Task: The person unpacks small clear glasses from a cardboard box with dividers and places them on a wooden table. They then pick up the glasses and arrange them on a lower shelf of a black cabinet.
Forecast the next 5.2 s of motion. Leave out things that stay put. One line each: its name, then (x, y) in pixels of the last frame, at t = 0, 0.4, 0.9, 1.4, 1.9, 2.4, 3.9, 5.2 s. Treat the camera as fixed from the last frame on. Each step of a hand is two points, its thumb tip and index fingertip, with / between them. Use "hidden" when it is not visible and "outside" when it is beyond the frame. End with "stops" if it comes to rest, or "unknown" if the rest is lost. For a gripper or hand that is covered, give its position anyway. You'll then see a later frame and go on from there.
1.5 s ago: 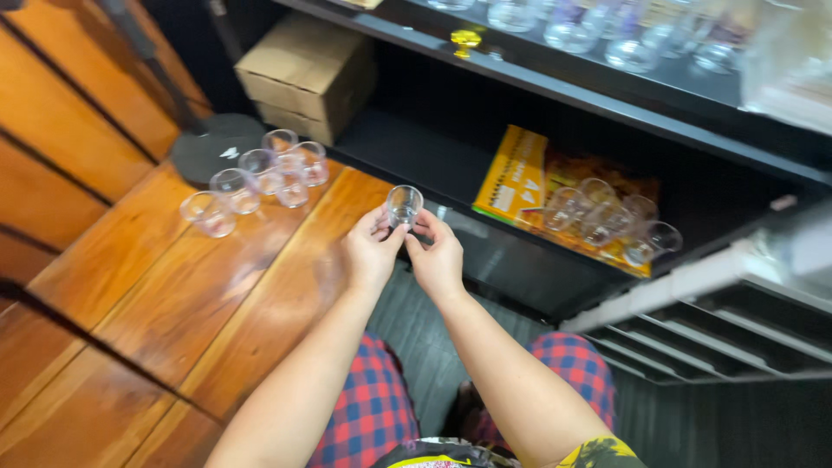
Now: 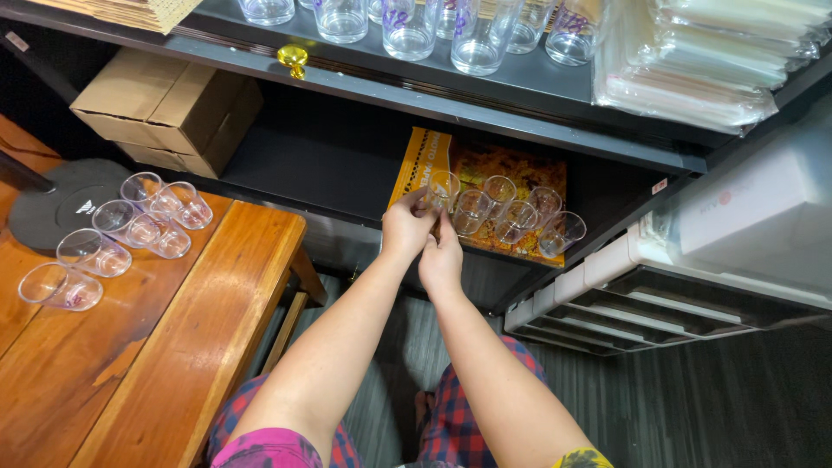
small clear glass: (60, 286) (60, 286) (60, 286) (60, 286) (60, 286) (60, 286) (183, 282) (411, 211)
left hand: (437, 210)/(424, 191) (438, 206)/(430, 191) (434, 213)/(427, 198) (352, 280)/(344, 264) (200, 323)/(189, 311) (69, 333)/(58, 323) (204, 296)/(173, 278) (425, 220)/(408, 198)
right hand: (431, 235)/(444, 208) (431, 232)/(445, 207) (428, 236)/(442, 210) (360, 285)/(358, 272) (281, 310)/(274, 303) (180, 330)/(172, 321) (199, 323)/(203, 269) (414, 239)/(441, 212)

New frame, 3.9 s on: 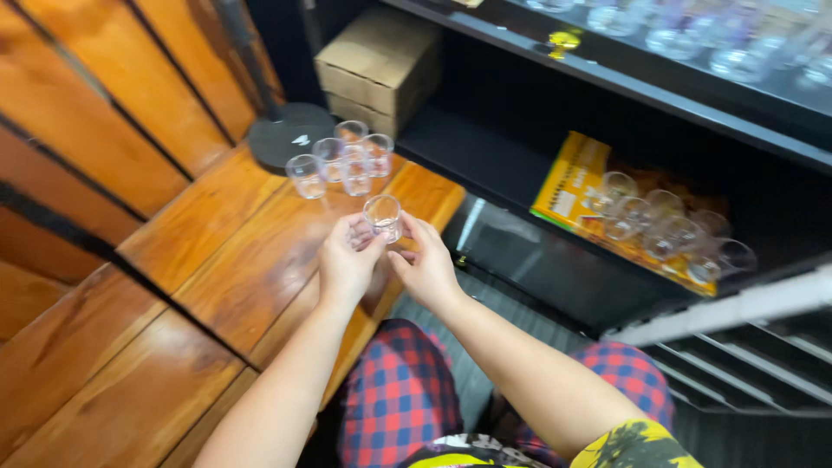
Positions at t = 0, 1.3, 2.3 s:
small clear glass: (381, 218) (574, 207) (595, 206)
left hand: (387, 235)/(365, 214) (588, 218)/(572, 194) (539, 249)/(531, 232)
right hand: (389, 255)/(402, 211) (568, 234)/(599, 215) (542, 256)/(550, 241)

